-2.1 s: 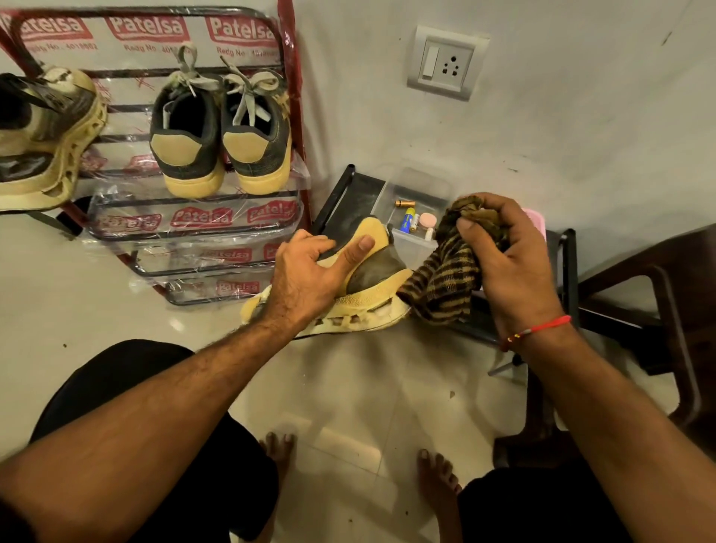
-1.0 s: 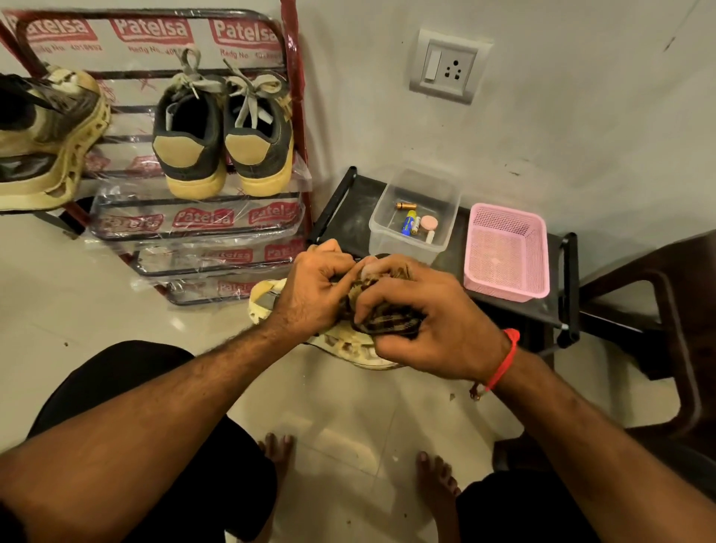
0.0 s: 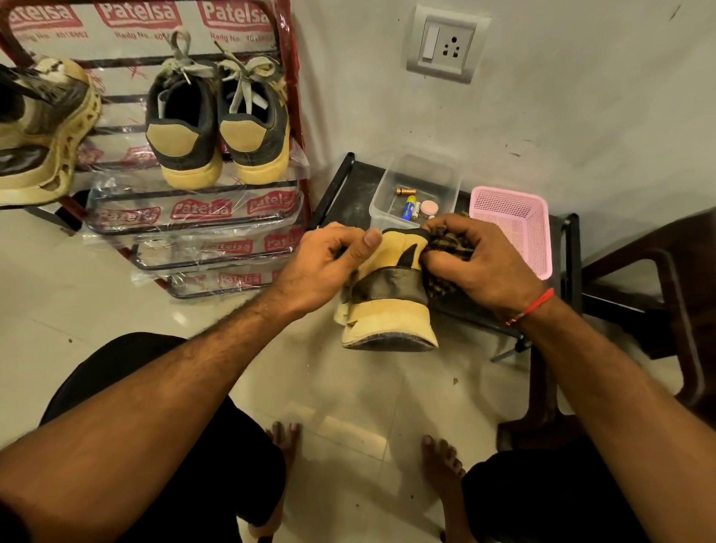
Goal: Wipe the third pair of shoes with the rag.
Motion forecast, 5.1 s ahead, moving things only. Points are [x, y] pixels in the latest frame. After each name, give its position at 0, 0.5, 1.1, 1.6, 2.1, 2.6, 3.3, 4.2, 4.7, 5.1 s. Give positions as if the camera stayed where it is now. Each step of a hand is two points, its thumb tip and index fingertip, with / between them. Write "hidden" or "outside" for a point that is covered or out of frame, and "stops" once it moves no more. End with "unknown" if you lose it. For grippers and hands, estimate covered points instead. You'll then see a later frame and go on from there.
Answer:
yellow and grey sneaker: [386, 289] [350, 265] [346, 284] [336, 283] [350, 271] [367, 281] [354, 258] [327, 285] [239, 218] [48, 104]
brown striped rag: [445, 255] [420, 239] [381, 276] [390, 288] [438, 248] [462, 250] [350, 323] [393, 294] [313, 260] [223, 185]
left hand: [378, 230]/[365, 265] [360, 214]/[348, 228] [355, 223]/[349, 237] [344, 226]/[327, 231] [322, 219]/[329, 234] [337, 232]/[315, 237] [321, 217]/[331, 230] [345, 250]/[330, 215] [229, 282]/[168, 236] [29, 159]/outside
right hand: [420, 256]/[413, 236] [399, 256]/[404, 208] [385, 283]/[370, 252] [379, 312]/[364, 280] [419, 260]/[414, 235] [461, 256]/[461, 238] [355, 331]/[343, 302] [354, 297]/[357, 260] [269, 256]/[263, 195] [202, 185]/[208, 122]

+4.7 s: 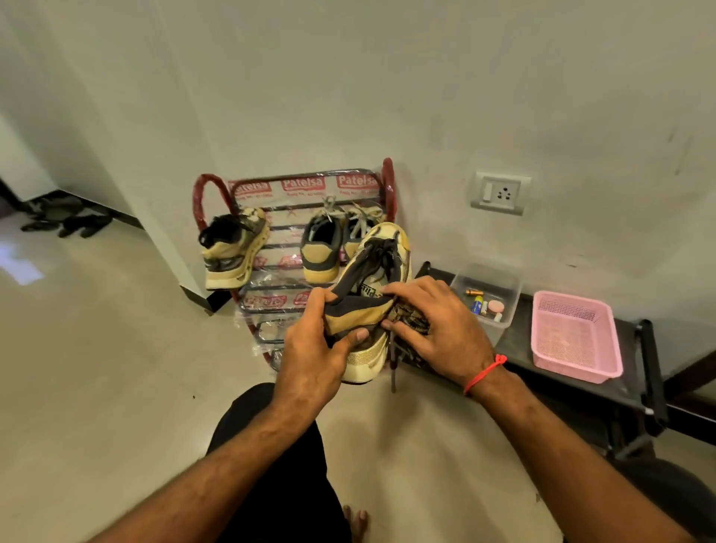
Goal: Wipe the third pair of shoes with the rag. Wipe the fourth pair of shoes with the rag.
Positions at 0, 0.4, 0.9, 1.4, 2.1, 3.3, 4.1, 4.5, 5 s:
yellow and grey sneaker: [367, 297] [283, 240] [283, 230] [279, 238] [279, 246] stops
yellow and grey sneaker: [235, 246] [235, 246] [235, 246] [235, 246] [231, 252] [385, 288] [463, 379] [454, 394] [459, 394]
brown striped rag: [409, 322] [359, 279] [351, 277] [345, 277] [345, 286] [469, 304] [505, 337] [466, 362] [472, 346]
left hand: [362, 331]/[339, 301] [273, 264]/[256, 243] [279, 243]/[273, 229] [275, 236]/[255, 226] [240, 250]/[224, 250] [397, 235]/[387, 239] [459, 328]/[461, 351] [463, 335]/[475, 349] [453, 337]/[470, 343]
right hand: [385, 318]/[384, 284] [347, 278]/[357, 247] [348, 276]/[359, 256] [342, 275]/[353, 257] [341, 284]/[349, 265] [461, 309]/[479, 273] [506, 341]/[520, 310] [467, 367]/[456, 337] [464, 365]/[467, 325]

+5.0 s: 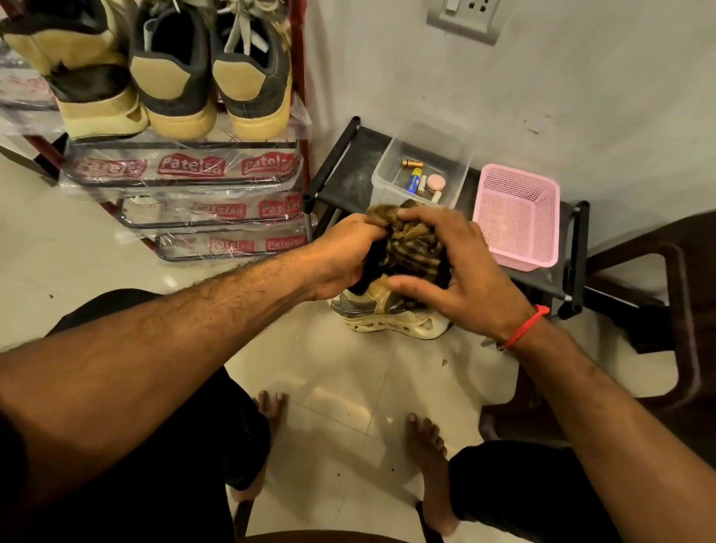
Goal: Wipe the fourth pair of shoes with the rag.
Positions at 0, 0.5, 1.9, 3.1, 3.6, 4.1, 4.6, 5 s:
yellow and grey sneaker: [386, 300] [383, 306] [381, 283] [380, 303] [385, 252] [369, 261] [367, 266] [384, 260]
brown striped rag: [412, 249] [398, 270] [432, 254] [384, 270] [386, 281] [423, 230] [387, 249] [440, 221]
left hand: [386, 231]/[407, 240] [383, 191]/[405, 260] [379, 179]/[396, 266] [382, 179]/[400, 252] [351, 145]/[404, 225] [345, 140]/[409, 217] [333, 137]/[400, 210] [353, 147]/[413, 216]
right hand: [397, 276]/[407, 217] [402, 289]/[382, 258] [422, 279]/[402, 252] [389, 292]/[375, 240] [388, 281]/[375, 255] [434, 232]/[421, 200] [417, 247]/[402, 218] [452, 229]/[441, 192]

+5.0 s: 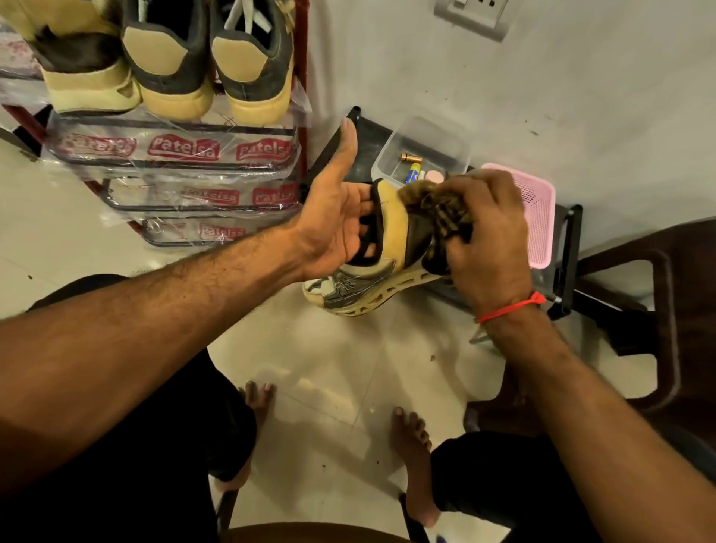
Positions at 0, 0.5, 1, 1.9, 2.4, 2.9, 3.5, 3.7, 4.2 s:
yellow and grey sneaker: [383, 255] [354, 267] [357, 265] [379, 261] [369, 256] [373, 262] [380, 262] [370, 266] [344, 301]
brown striped rag: [441, 218] [424, 267] [424, 218] [361, 263] [435, 234] [380, 245] [444, 225] [389, 241] [404, 289]
left hand: [357, 138]/[412, 212] [366, 222]/[372, 233] [389, 184]/[354, 227] [379, 180]/[362, 229] [379, 182]/[374, 220] [375, 184]/[377, 219] [383, 182]/[393, 224] [371, 175]/[378, 221] [397, 256]/[362, 235]
right hand: [452, 227]/[444, 189] [424, 230]/[421, 216] [406, 244]/[431, 183] [348, 281]/[345, 245] [414, 246]/[414, 211] [366, 270]/[368, 235] [432, 236]/[440, 202] [375, 266]/[380, 224] [379, 298]/[366, 246]

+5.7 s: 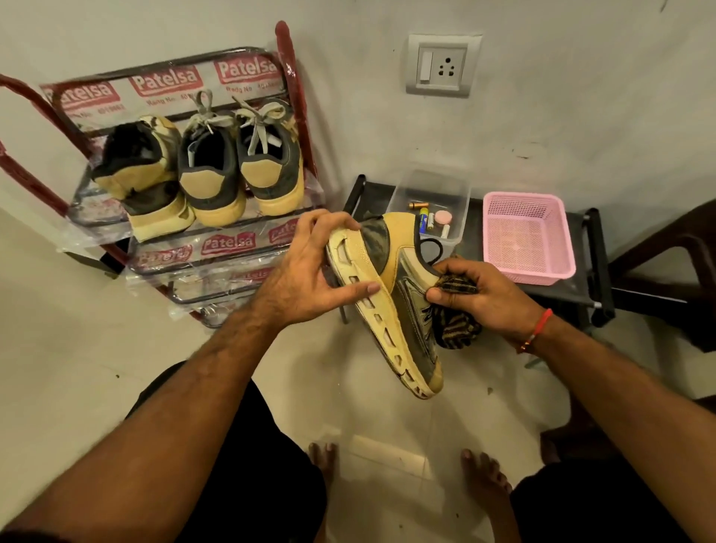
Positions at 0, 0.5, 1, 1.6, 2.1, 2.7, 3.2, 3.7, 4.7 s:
yellow and grey sneaker: [394, 300] [388, 276] [385, 285] [394, 293] [385, 302] [450, 215] [419, 302] [410, 332] [405, 259]
brown striped rag: [455, 311] [452, 269] [420, 275] [451, 261] [454, 317] [491, 259] [440, 283] [429, 293] [459, 232]
left hand: [372, 289]/[354, 225] [384, 265]/[369, 220] [384, 259]/[368, 217] [385, 257]/[371, 217] [379, 250]/[363, 194] [401, 265]/[380, 215] [413, 282]/[434, 243] [417, 314]/[400, 289] [383, 231]/[365, 270]
right hand: [431, 293]/[422, 282] [426, 269]/[443, 231] [418, 296]/[407, 257] [439, 278]/[437, 232] [424, 309]/[415, 288] [490, 218]/[485, 210] [421, 296]/[424, 271] [429, 299]/[424, 266] [476, 252]/[464, 221]

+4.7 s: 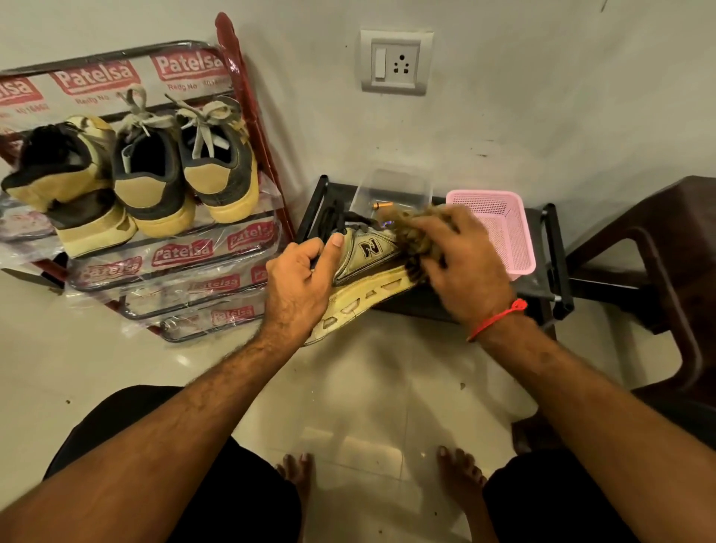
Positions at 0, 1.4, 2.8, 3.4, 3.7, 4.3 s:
yellow and grey sneaker: [364, 266] [364, 272] [377, 284] [358, 320] [385, 269] [368, 235]
brown striped rag: [418, 235] [424, 244] [353, 313] [409, 280] [383, 280] [397, 254]
left hand: [339, 238]/[323, 279] [336, 237]/[330, 275] [355, 254]/[364, 271] [357, 296]/[370, 282] [347, 280]/[368, 267] [350, 254]/[367, 244]
right hand: [436, 255]/[422, 224] [408, 274]/[401, 242] [368, 322]/[360, 298] [399, 289]/[390, 268] [383, 305]/[372, 279] [404, 282]/[389, 245]

